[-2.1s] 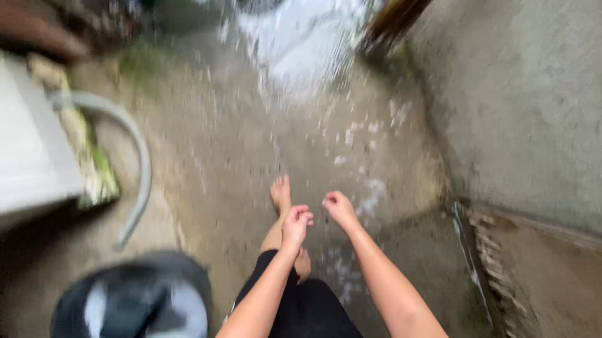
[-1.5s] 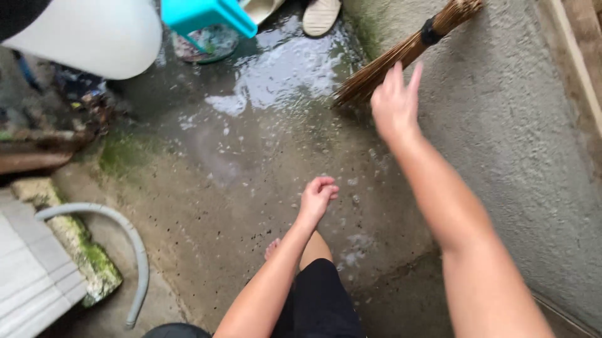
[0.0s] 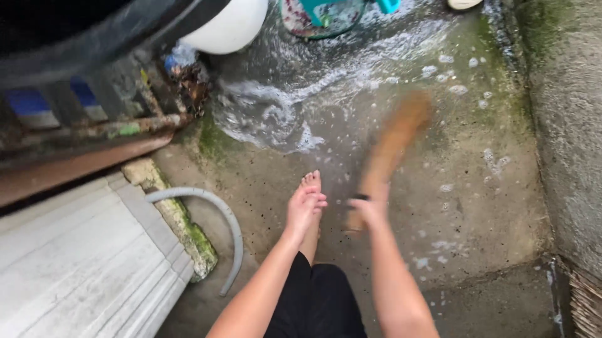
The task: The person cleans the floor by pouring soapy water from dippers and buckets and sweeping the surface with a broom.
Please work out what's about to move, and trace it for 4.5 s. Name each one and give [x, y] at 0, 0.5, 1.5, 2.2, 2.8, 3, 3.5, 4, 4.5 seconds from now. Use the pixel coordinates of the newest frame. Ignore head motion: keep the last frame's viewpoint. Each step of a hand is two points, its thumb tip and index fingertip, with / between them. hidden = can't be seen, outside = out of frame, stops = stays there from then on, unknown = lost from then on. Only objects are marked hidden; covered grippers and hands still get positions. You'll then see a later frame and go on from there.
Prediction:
brown stick broom: [386, 158] [373, 198] [308, 151] [311, 144] [369, 262] [385, 313] [330, 232] outside [351, 285]
left hand: [314, 195]/[318, 189] [264, 225]/[270, 218] [226, 221]/[231, 215] [233, 218]/[238, 212] [297, 248]/[303, 243] [313, 274]/[319, 271] outside outside outside
right hand: [346, 202]/[369, 177] [327, 251]/[345, 226] [273, 198]/[287, 180] [278, 194]/[290, 178] [325, 309]/[357, 298] [353, 311]/[362, 312] outside/[324, 319] outside outside

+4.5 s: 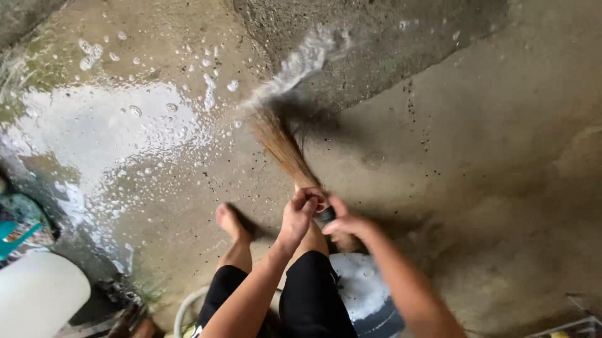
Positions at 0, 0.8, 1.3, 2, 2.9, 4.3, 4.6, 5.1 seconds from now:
brown stick broom: [296, 167] [205, 175] [152, 242] [77, 174] [91, 246] [134, 309] [99, 276] outside
left hand: [314, 197]/[318, 190] [208, 226]/[210, 219] [139, 262]/[139, 254] [83, 238]/[84, 230] [84, 299]/[85, 291] outside/[64, 336] [37, 302]/[37, 294] outside
right hand: [329, 224]/[329, 191] [268, 221]/[250, 188] [193, 272]/[178, 254] [125, 187]/[99, 165] [131, 266]/[124, 244] [170, 312]/[162, 303] [117, 273]/[128, 271] outside

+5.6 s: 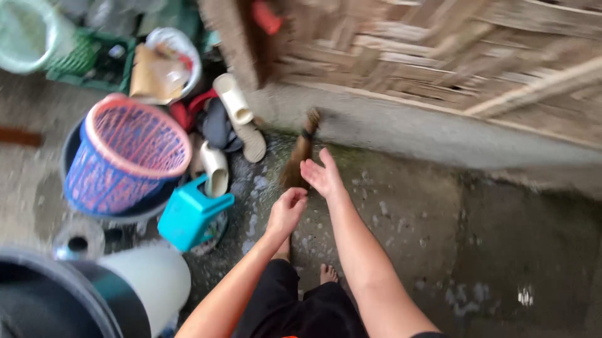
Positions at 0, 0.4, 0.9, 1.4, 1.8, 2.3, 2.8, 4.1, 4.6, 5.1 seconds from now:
left hand: [304, 201]/[304, 194] [336, 247]/[339, 240] outside outside outside outside outside outside outside outside
right hand: [328, 153]/[321, 161] [361, 250]/[357, 247] outside outside outside outside outside outside outside outside

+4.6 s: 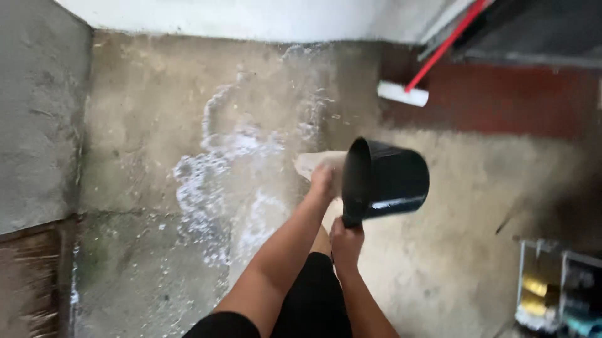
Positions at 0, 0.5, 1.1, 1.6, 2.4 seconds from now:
black plastic water dipper: [384, 180] [362, 10] outside [165, 123] outside
left hand: [332, 164]/[335, 155] [313, 66]/[316, 58] [211, 26]/[213, 28] [230, 145]/[241, 145] outside
right hand: [338, 216]/[336, 224] [339, 106]/[339, 106] [256, 83]/[263, 82] [239, 150]/[246, 153] outside

